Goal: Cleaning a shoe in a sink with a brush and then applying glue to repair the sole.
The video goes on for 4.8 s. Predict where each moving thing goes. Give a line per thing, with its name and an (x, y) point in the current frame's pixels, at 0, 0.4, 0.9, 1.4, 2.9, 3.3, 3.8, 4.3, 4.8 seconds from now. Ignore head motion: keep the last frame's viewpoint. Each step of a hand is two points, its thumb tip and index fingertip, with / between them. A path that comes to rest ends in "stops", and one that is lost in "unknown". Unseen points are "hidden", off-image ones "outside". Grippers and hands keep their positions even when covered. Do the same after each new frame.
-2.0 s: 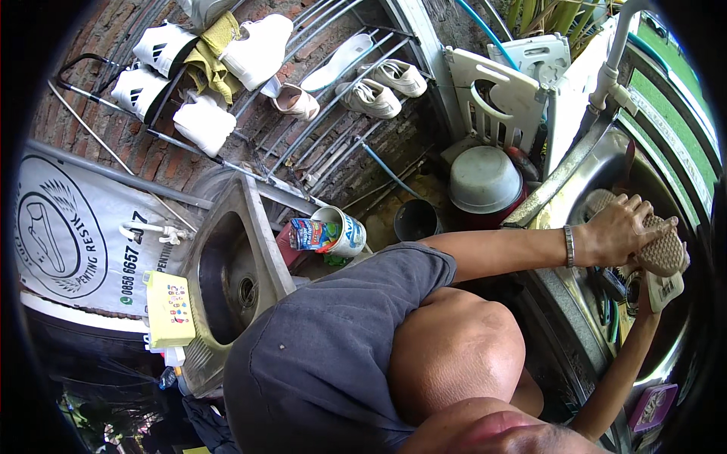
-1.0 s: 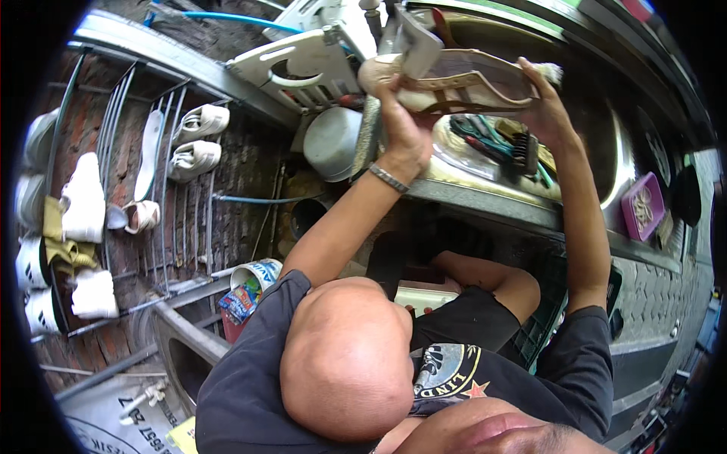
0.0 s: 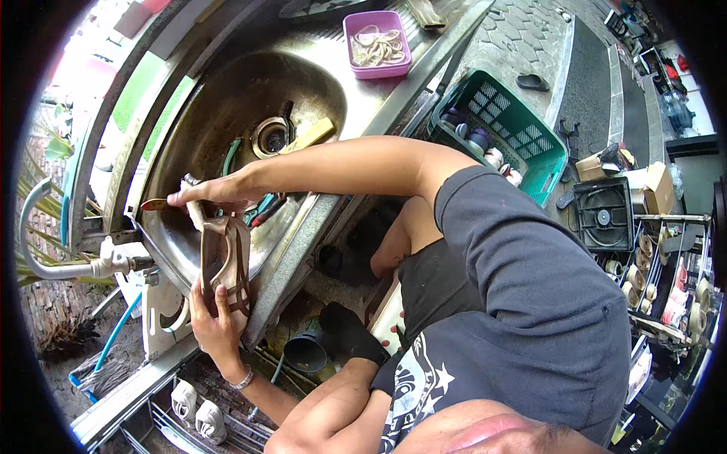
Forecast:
cream sneaker with brown stripes: (225, 261) (218, 293) (216, 290) (221, 282) stops
rectangular block scrub brush: (193, 202) (193, 168) (209, 180) (228, 210) (247, 232) stops
thin black toothbrush: hidden hidden hidden hidden hidden outside (404, 6) (396, 7) outside
left hand: (216, 285)/(199, 275) (198, 298)/(194, 289) (198, 297)/(190, 289) (201, 292)/(194, 283) stops
right hand: (170, 201)/(193, 223) (198, 108)/(193, 185) (197, 155)/(202, 165) (241, 217)/(221, 199) (274, 104)/(285, 95) outside outside outside outside

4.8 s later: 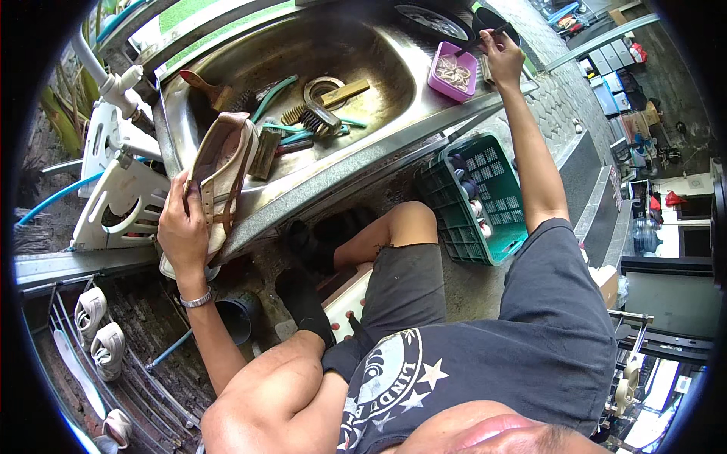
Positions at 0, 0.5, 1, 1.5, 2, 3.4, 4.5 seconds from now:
cream sneaker with brown stripes: (218, 182) (218, 183) (219, 177) (220, 169) (230, 174) (232, 173) (246, 179)
rectangular block scrub brush: (265, 153) (265, 153) (265, 153) (265, 153) hidden hidden (281, 12)
thin black toothbrush: (479, 41) (470, 53) (473, 51) outside (242, 23) hidden hidden
left hand: (190, 188)/(185, 170) (190, 187)/(185, 170) (194, 182)/(188, 167) (194, 180)/(188, 166) (210, 181)/(201, 167) (200, 187)/(197, 172) (214, 193)/(216, 169)
right hand: (479, 34)/(479, 33) (475, 44)/(474, 40) (474, 39)/(475, 38) outside (256, 15)/(259, 17) (140, 50)/(130, 76) (283, 1)/outside

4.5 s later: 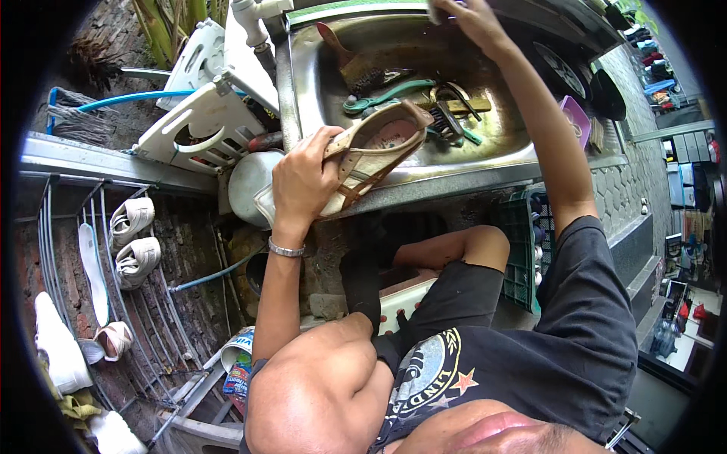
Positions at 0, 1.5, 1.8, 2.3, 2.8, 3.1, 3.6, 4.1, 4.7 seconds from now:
cream sneaker with brown stripes: (366, 153) (356, 164) (357, 162) (370, 148) (378, 155) (378, 154) (373, 156) (374, 151) (379, 147)
rectangular block scrub brush: (441, 9) (341, 127) (332, 135) (420, 90) (434, 123) (425, 132) (418, 142) (417, 31) (335, 21)
left hand: (328, 154)/(338, 132) (336, 126)/(339, 111) (342, 123)/(343, 110) (345, 121)/(343, 107) (383, 147)/(376, 138) (366, 153)/(368, 144) (369, 154)/(370, 145) (366, 150)/(367, 137) (385, 147)/(362, 115)
right hand: outside (361, 116)/(337, 91) (362, 120)/(336, 91) (430, 97)/(407, 72) (441, 128)/(442, 94) (428, 130)/(426, 98) (433, 146)/(417, 122) (401, 35)/(413, 14) (320, 20)/(319, 15)

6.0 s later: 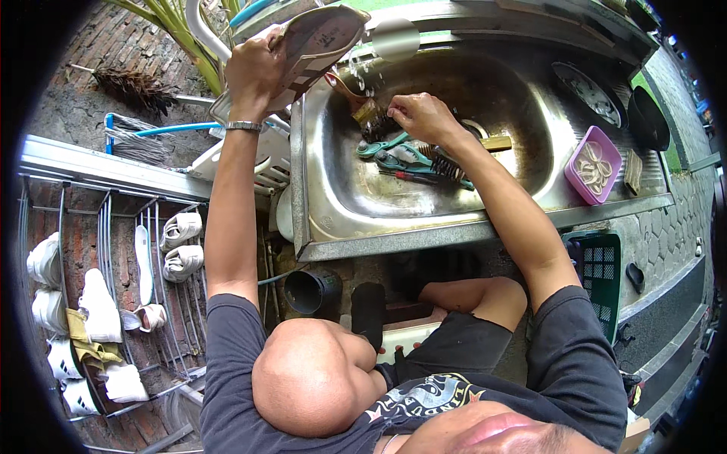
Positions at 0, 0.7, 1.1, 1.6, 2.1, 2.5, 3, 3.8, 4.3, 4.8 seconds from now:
cream sneaker with brown stripes: (307, 51) (313, 52) (383, 73) (375, 85) (345, 128) (345, 131) (353, 138) (349, 137) (349, 141) (347, 134)
teal long-handled brush: (386, 144) (386, 144) (386, 144) (386, 144) (414, 135) (430, 130) (411, 97) (579, 58) (561, 56) (374, 165)
left hand: (287, 33)/(275, 30) (304, 22)/(289, 20) (385, 67)/(386, 54) (323, 63)/(320, 30) (296, 125)/(329, 106) (300, 123)/(334, 109) (322, 122)/(335, 116) (311, 126)/(334, 116) (309, 125)/(336, 114) (306, 124)/(345, 110)
right hand: (392, 112)/(392, 110) (402, 75)/(394, 83) (402, 96)/(420, 67) (418, 86)/(415, 94) (376, 125)/(386, 167) (439, 145)/(443, 136) (416, 110)/(424, 108) (584, 77)/(583, 70) (577, 70)/(571, 66) (388, 172)/(383, 163)

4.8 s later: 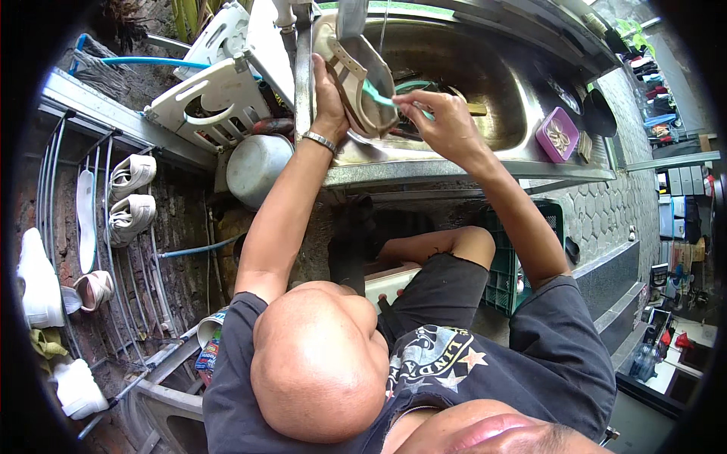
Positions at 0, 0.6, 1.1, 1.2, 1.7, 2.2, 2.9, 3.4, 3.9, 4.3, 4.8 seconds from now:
cream sneaker with brown stripes: (354, 74) (361, 77) (369, 81) (359, 72) (387, 62) (359, 76) (366, 88) (377, 97) (377, 100) (379, 104) (388, 111)
teal long-handled brush: (389, 101) (389, 70) (399, 72) (415, 71) (569, 94) (457, 52) (379, 84) (390, 68) (391, 69) (396, 82) (413, 82)
left hand: (319, 56)/(355, 53) (315, 54)/(350, 48) (328, 53)/(353, 48) (330, 52)/(342, 39) (412, 66)/(398, 41) (316, 50)/(353, 46) (332, 52)/(373, 52) (343, 50)/(374, 54) (346, 46)/(381, 48) (348, 43)/(382, 47) (359, 46)/(399, 53)
right hand: (406, 107)/(399, 99) (393, 82)/(408, 99) (422, 77)/(432, 90) (459, 82)/(463, 94) (574, 98)/(578, 100) (506, 80)/(488, 69) (399, 88)/(395, 85) (404, 84)/(393, 75) (408, 98)/(396, 86) (415, 106)/(399, 89) (416, 108)/(404, 90)

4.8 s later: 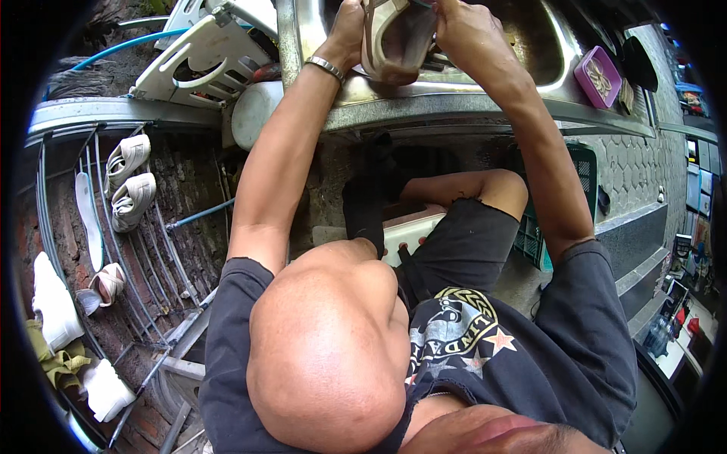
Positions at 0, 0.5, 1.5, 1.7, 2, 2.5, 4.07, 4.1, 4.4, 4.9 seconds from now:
cream sneaker with brown stripes: (395, 40) (356, 23) (386, 35) (386, 39) (388, 39) (384, 42) (393, 33) (390, 34) (392, 36) (386, 2)
teal long-handled brush: (423, 5) (604, 11) (434, 18) (449, 9) (437, 21) (405, 25) (428, 38) (432, 53) (430, 54) (614, 46)
right hand: (428, 34)/(412, 14) (620, 41)/(612, 32) (474, 48)/(449, 39) (482, 47)/(454, 32) (444, 22)/(432, 1) (436, 48)/(416, 28) (470, 59)/(437, 22) (462, 60)/(429, 27) (463, 65)/(428, 41) (614, 47)/(618, 49)

